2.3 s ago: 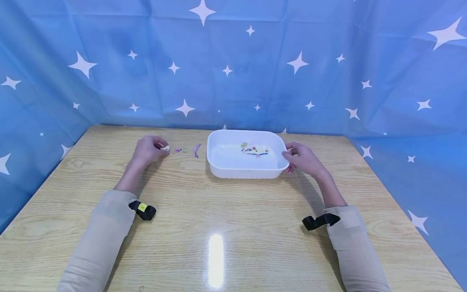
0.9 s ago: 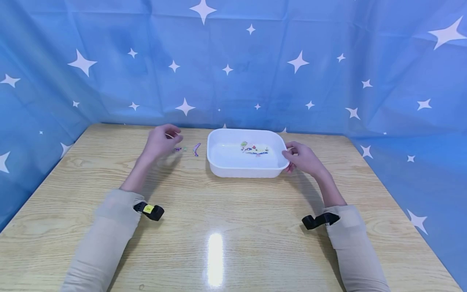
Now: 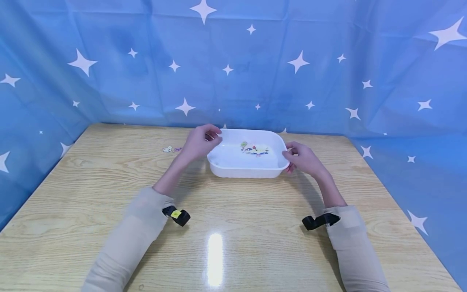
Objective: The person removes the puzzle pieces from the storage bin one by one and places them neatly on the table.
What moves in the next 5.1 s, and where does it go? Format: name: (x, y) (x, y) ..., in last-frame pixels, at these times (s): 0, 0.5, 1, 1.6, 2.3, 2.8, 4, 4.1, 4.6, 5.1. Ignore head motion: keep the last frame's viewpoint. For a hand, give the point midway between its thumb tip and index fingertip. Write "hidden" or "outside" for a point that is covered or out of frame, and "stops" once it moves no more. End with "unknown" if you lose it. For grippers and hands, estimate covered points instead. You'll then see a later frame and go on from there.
small cream puzzle piece with thin tail: hidden hidden hidden hidden hidden hidden (254, 149) (254, 148) (244, 144) (224, 132)
left hand: (226, 136) (244, 140) (248, 143) (250, 146) (251, 153) (255, 151) (257, 149) (256, 148) (246, 144) (224, 135)

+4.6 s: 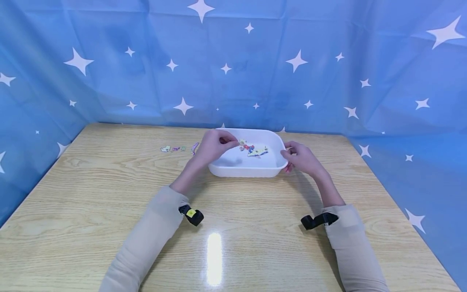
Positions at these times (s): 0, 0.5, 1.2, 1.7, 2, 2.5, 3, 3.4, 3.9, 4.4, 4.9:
small cream puzzle piece with thin tail: (242, 144) (222, 131) (185, 133) (166, 134) (157, 138) (154, 147) stops
left hand: (244, 143) (222, 135) (186, 135) (167, 138) (158, 142) (153, 151) (151, 150) (152, 145) (164, 138) (181, 139) (202, 141)

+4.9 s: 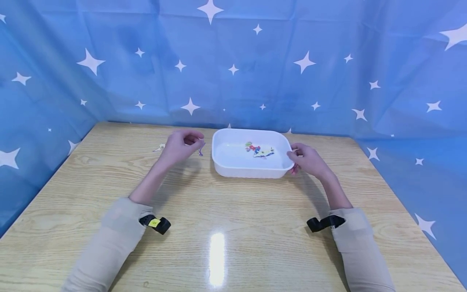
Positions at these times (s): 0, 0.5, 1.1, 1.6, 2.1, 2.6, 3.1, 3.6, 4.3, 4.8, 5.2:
small curved pink-purple puzzle piece: hidden hidden hidden hidden hidden hidden hidden (255, 148) (251, 137) (234, 129) (213, 127)
left hand: (208, 141) (236, 143) (252, 143) (255, 146) (254, 149) (255, 156) (255, 156) (259, 147) (256, 137) (238, 129) (218, 127)

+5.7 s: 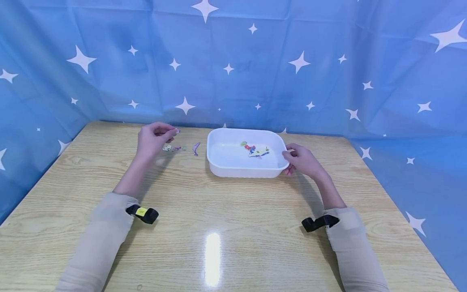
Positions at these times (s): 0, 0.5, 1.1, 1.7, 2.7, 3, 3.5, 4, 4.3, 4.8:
small curved pink-purple puzzle piece: (177, 131) (154, 139) (145, 145) stops
left hand: (181, 130) (156, 138) (147, 144) (147, 145) (182, 134) (196, 134) (222, 139) (241, 142) (249, 145) (259, 147)

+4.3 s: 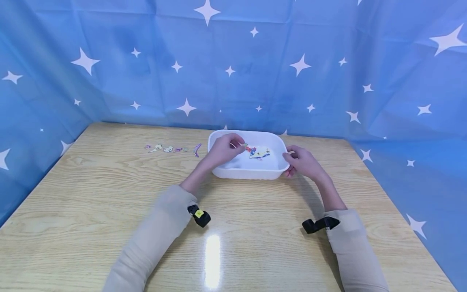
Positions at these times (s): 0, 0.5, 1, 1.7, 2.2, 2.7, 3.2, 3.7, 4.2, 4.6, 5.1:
large cream and blue puzzle piece: (260, 153) (260, 153) (262, 153) (261, 156) (261, 154) (259, 148) (248, 138) (225, 134) (202, 140) (196, 152) (192, 168)
left hand: (250, 146) (259, 149) (264, 154) (260, 161) (262, 157) (259, 151) (248, 142) (225, 139) (203, 145) (195, 155) (191, 169)

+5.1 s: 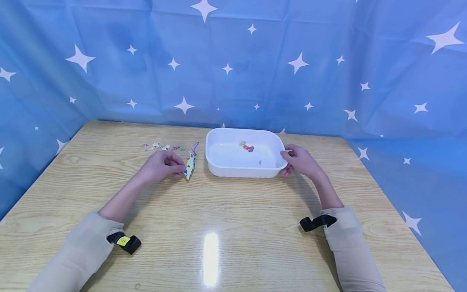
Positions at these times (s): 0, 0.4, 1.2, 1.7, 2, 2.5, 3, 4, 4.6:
left hand: (189, 168) (189, 173) (190, 165) (204, 151) (219, 146) (241, 149) (256, 150) (266, 160) (265, 160)

